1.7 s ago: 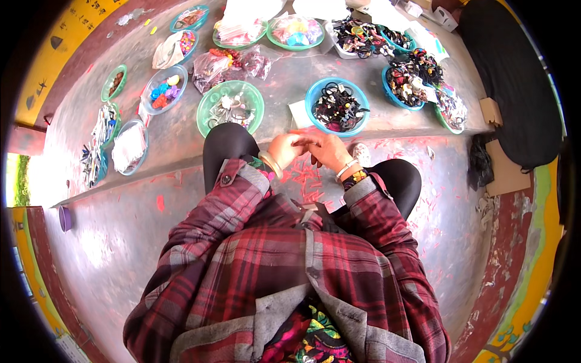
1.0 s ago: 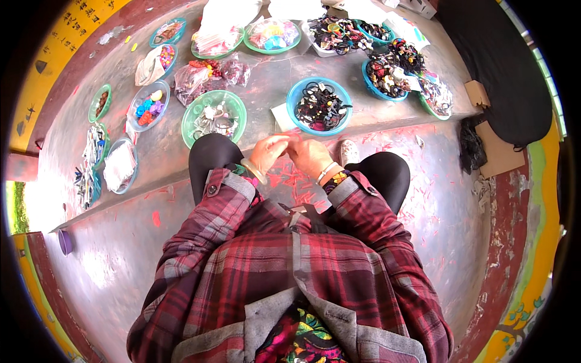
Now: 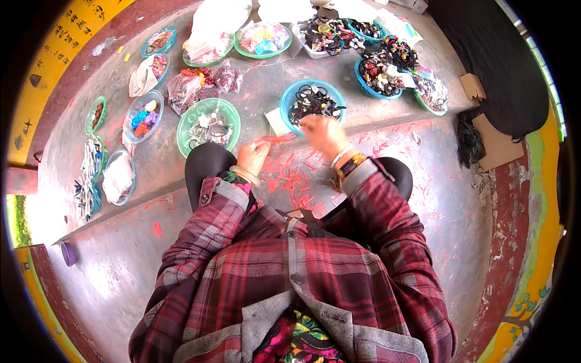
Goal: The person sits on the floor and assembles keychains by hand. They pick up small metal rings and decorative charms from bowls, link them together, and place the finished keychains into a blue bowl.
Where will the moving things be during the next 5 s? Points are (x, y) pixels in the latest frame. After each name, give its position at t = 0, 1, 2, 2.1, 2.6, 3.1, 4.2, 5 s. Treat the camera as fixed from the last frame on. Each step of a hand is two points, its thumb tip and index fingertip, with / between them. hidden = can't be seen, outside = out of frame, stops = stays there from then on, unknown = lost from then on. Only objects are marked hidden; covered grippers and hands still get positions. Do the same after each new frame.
black elastic loop with charm: hidden (322, 106) (285, 148) (285, 149) (288, 152) (290, 155) (283, 148) (282, 154)
small clear plastic bag with red strip: (269, 142) (280, 150) (281, 146) (281, 147) (285, 152) (285, 155) (281, 148) (282, 151)
left hand: (266, 144)/(270, 146) (280, 153)/(283, 154) (280, 151)/(282, 153) (281, 152)/(283, 154) (283, 155)/(282, 156) (286, 156)/(286, 156) (277, 140)/(288, 140) (276, 140)/(287, 141)
right hand: (305, 126)/(303, 123) (325, 105)/(327, 106) (292, 148)/(291, 146) (291, 147)/(289, 144) (299, 150)/(283, 143) (292, 151)/(289, 150) (301, 137)/(293, 136) (294, 154)/(286, 152)

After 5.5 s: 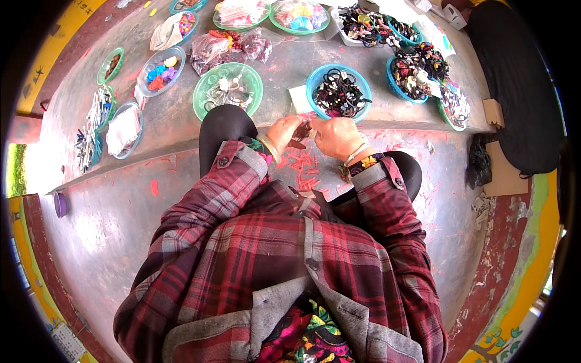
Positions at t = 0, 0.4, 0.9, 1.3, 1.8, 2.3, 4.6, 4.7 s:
black elastic loop with charm: (303, 131) (306, 141) (306, 143) (304, 137) stops
left hand: (301, 117)/(310, 122) (304, 120)/(314, 125) (304, 121)/(314, 126) (299, 116)/(311, 120) (296, 118)/(306, 122) (290, 110)/(300, 113) (298, 113)/(303, 114) (297, 114)/(303, 115)
right hand: (318, 131)/(316, 129) (315, 143)/(312, 142) (314, 148)/(311, 147) (315, 136)/(309, 132) (315, 133)/(310, 130) (311, 128)/(308, 121) (317, 119)/(312, 120) (318, 119)/(314, 121)

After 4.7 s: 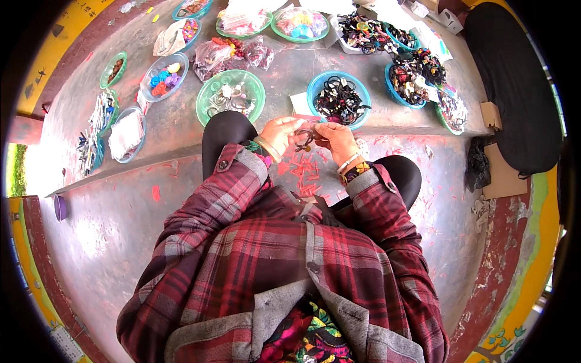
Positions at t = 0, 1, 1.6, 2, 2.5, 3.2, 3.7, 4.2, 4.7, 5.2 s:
left hand: (300, 120)/(305, 121) (308, 140)/(313, 139) (302, 149)/(307, 149) (303, 152)/(308, 150) (304, 154)/(308, 152) (307, 146)/(312, 143) (307, 140)/(313, 138) (307, 140)/(310, 138) (308, 145)/(310, 143) (307, 137)/(311, 132)
right hand: (320, 125)/(316, 127) (312, 140)/(313, 138) (310, 144)/(313, 144) (310, 146)/(313, 146) (310, 148)/(313, 145) (314, 138)/(316, 137) (317, 136)/(315, 136) (314, 138)/(315, 136) (313, 140)/(315, 139) (316, 133)/(317, 132)

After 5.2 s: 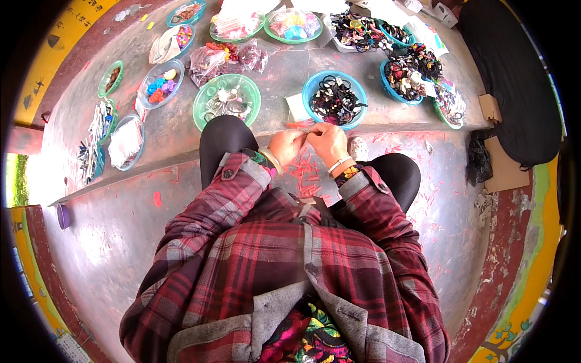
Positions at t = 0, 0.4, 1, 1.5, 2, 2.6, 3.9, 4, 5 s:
black elastic loop with charm: (294, 138) (290, 136) (284, 131) (286, 133) (286, 133) (290, 135) (305, 144) stops
small clear plastic bag with red strip: (304, 132) (294, 132) (285, 127) (286, 129) (287, 129) (293, 132) (304, 140) stops
left hand: (303, 138)/(307, 133) (289, 120)/(295, 120) (279, 114)/(284, 115) (283, 115)/(288, 117) (285, 116)/(290, 118) (285, 117)/(292, 119) (297, 126)/(301, 127) (297, 127)/(301, 127) (292, 125)/(299, 122)
right hand: (311, 134)/(313, 133) (322, 128)/(321, 129) (320, 147)/(319, 147) (314, 154)/(303, 143) (316, 161)/(306, 153) (311, 140)/(310, 130) (312, 130)/(309, 129) stops

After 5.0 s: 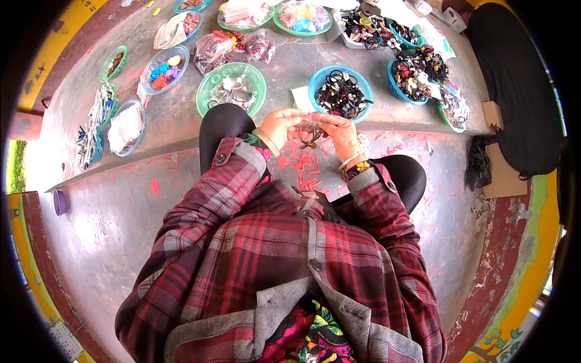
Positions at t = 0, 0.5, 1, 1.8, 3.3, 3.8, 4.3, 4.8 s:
black elastic loop with charm: (310, 136) (312, 136) (307, 131) (309, 134) (319, 132) (301, 108) (280, 83) (239, 96)
small clear plastic bag with red strip: (310, 132) (311, 131) (307, 127) (309, 130) (319, 129) (316, 114) (277, 81) (239, 94)
left hand: (298, 117)/(305, 114) (299, 111)/(307, 116) (300, 115)/(303, 117) (304, 118)/(310, 119) (308, 125)/(309, 123) (306, 116)/(306, 113) (267, 80)/(266, 80) (223, 96)/(223, 96)
right hand: (321, 123)/(315, 118) (321, 123)/(315, 121) (326, 121)/(318, 114) (317, 122)/(315, 121) (325, 120)/(325, 122) (333, 111)/(330, 114) (330, 109)/(325, 108) (322, 118)/(317, 120)

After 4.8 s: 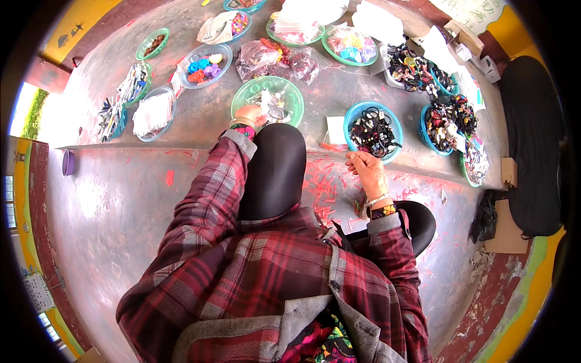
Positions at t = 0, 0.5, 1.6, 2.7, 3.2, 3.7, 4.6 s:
small clear plastic bag with red strip: hidden hidden (328, 145) (339, 128) (347, 151) (341, 152) (344, 155)
small clear plastic bag with red strip: hidden hidden hidden (342, 124) (351, 146) (348, 128) (348, 128)
left hand: (258, 108)/(258, 108) (274, 80)/(278, 82) unknown
right hand: (354, 156)/(348, 156) (335, 168)/(335, 167) (335, 153)/(339, 150) (346, 132)/(345, 137) (359, 155)/(355, 159) (351, 154)/(345, 155) (350, 156)/(349, 158)

